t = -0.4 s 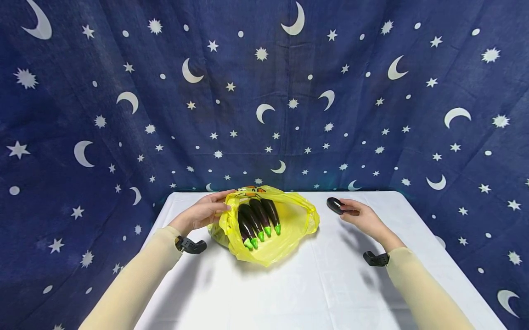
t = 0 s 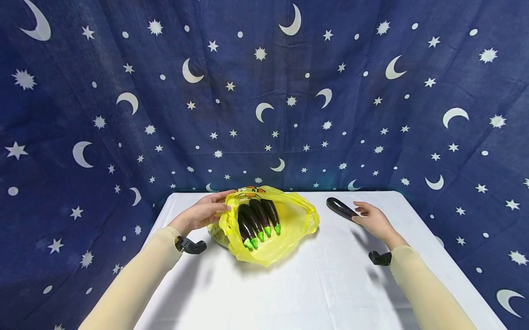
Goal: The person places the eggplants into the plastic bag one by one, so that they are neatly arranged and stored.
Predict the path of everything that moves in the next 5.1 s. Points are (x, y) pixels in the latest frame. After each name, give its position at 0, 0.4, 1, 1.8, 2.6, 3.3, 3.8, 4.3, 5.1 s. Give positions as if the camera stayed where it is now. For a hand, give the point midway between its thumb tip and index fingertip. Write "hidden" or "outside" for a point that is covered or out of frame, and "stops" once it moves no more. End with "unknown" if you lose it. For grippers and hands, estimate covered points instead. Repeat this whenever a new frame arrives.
dark purple eggplant with green stem: (345, 211) (345, 211) (345, 211) (343, 211) (343, 223) stops
right hand: (356, 211) (359, 212) (355, 211) (353, 214) (350, 227) stops

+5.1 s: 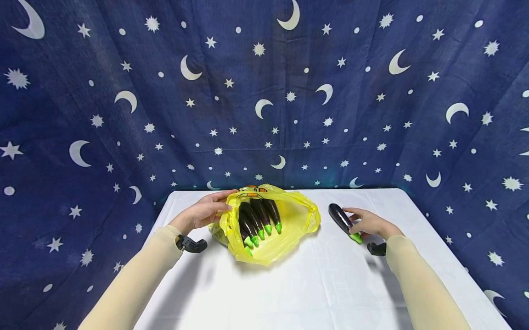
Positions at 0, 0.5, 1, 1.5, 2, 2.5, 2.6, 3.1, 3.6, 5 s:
dark purple eggplant with green stem: (344, 222) (342, 214) (340, 213) (337, 211) (333, 210) (325, 211) (323, 211) (314, 217) (303, 223) (283, 215)
right hand: (349, 222) (348, 214) (346, 212) (344, 212) (340, 209) (333, 211) (331, 211) (322, 218) (311, 223) (286, 213)

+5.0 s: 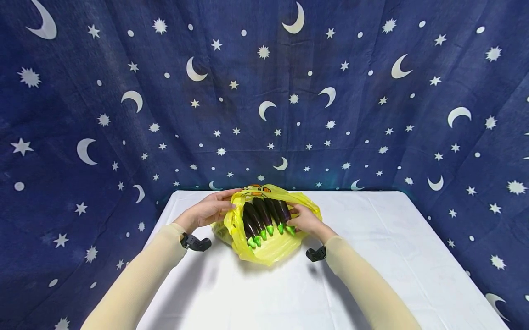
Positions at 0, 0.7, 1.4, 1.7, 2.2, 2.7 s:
right hand: (288, 214) (290, 212) (290, 211) (291, 211) (293, 215) (304, 216)

